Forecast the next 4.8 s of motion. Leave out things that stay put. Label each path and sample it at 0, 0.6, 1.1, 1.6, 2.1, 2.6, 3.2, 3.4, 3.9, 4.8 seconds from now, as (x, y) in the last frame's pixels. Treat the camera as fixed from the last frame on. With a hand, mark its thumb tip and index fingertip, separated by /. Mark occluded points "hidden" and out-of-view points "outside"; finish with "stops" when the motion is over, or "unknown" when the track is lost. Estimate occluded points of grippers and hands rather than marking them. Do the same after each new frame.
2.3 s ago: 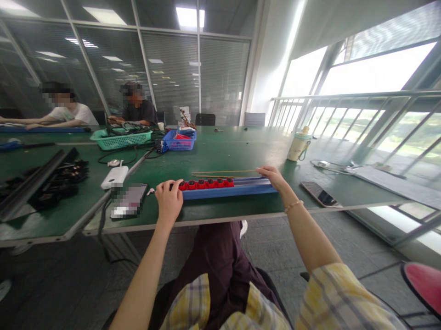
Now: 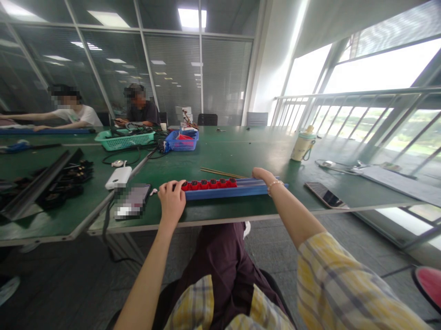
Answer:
thin brass rod: (232, 176) (234, 172) (237, 168) (228, 170) (216, 182) stops
thin brass rod: (232, 175) (234, 170) (237, 165) (230, 162) (219, 175) (220, 173) (226, 166) (217, 178) stops
thin brass rod: (232, 174) (234, 169) (237, 165) (230, 161) (216, 171) (216, 171) (227, 163) (217, 174) stops
right hand: (252, 180)/(252, 179) (251, 176)/(252, 175) (258, 169)/(253, 168) (261, 175)/(257, 176) (252, 179)/(248, 181) (252, 179)/(248, 181) (258, 176)/(253, 177) (256, 178)/(250, 179) (254, 179)/(248, 180) (252, 179)/(247, 180)

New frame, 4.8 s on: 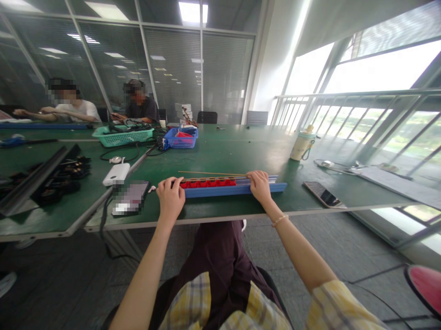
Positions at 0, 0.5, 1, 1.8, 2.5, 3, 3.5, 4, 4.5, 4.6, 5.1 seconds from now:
right hand: (251, 177)/(246, 178) (251, 176)/(246, 178) (253, 175)/(248, 176) (253, 176)/(247, 178) (254, 175)/(249, 174) (263, 174)/(259, 174) stops

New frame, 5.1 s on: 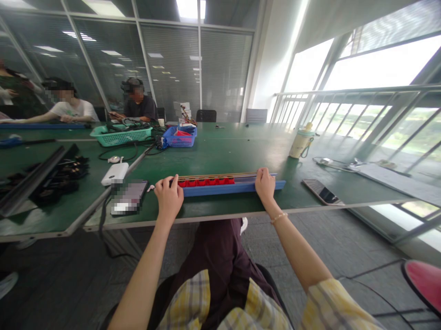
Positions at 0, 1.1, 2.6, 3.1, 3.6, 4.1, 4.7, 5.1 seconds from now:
right hand: (260, 171)/(258, 173) (258, 171)/(255, 173) (259, 171)/(255, 164) (258, 172)/(252, 168) (261, 171)/(257, 172) (258, 171)/(255, 171) (258, 171)/(256, 169) (262, 170)/(260, 170)

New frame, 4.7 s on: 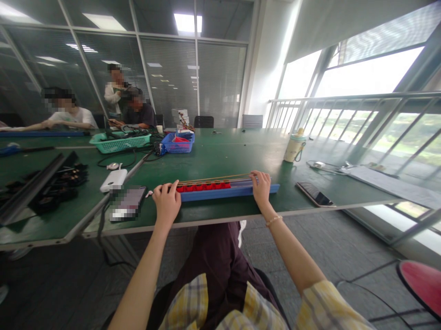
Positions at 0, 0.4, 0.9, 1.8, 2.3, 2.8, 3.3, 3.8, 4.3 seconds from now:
thin brass rod: (216, 178) (220, 177) (228, 170) (228, 167) (226, 172) (223, 176) stops
right hand: (252, 175)/(250, 174) (255, 175)/(254, 175) (261, 174)/(259, 175) (255, 166)/(253, 169) unknown

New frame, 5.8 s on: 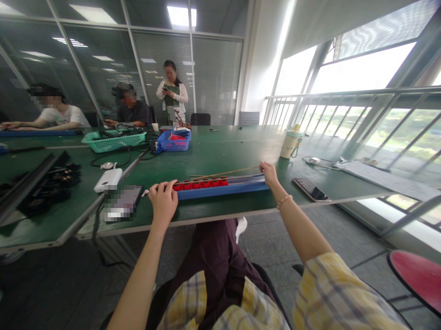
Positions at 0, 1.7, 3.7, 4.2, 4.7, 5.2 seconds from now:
thin brass rod: (208, 181) (208, 181) (208, 181) (208, 181) (212, 179) (218, 176)
right hand: (261, 159)/(261, 169) (252, 172)/(248, 174) (252, 174)/(250, 178) (249, 167)/(245, 171) (246, 175)/(250, 180) (255, 162)/(257, 172)

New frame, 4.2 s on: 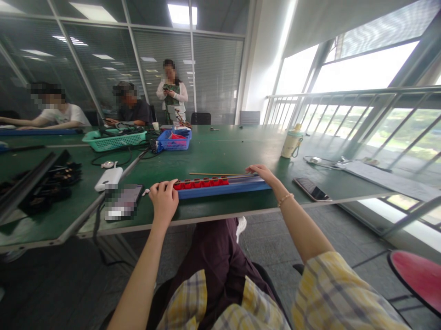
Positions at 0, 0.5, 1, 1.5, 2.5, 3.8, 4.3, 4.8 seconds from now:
thin brass rod: (209, 180) (212, 179) (218, 175) (226, 171) hidden hidden (222, 174) hidden
right hand: (250, 167)/(245, 171) (247, 174)/(250, 179) (255, 161)/(257, 171) (257, 160)/(255, 170) unknown

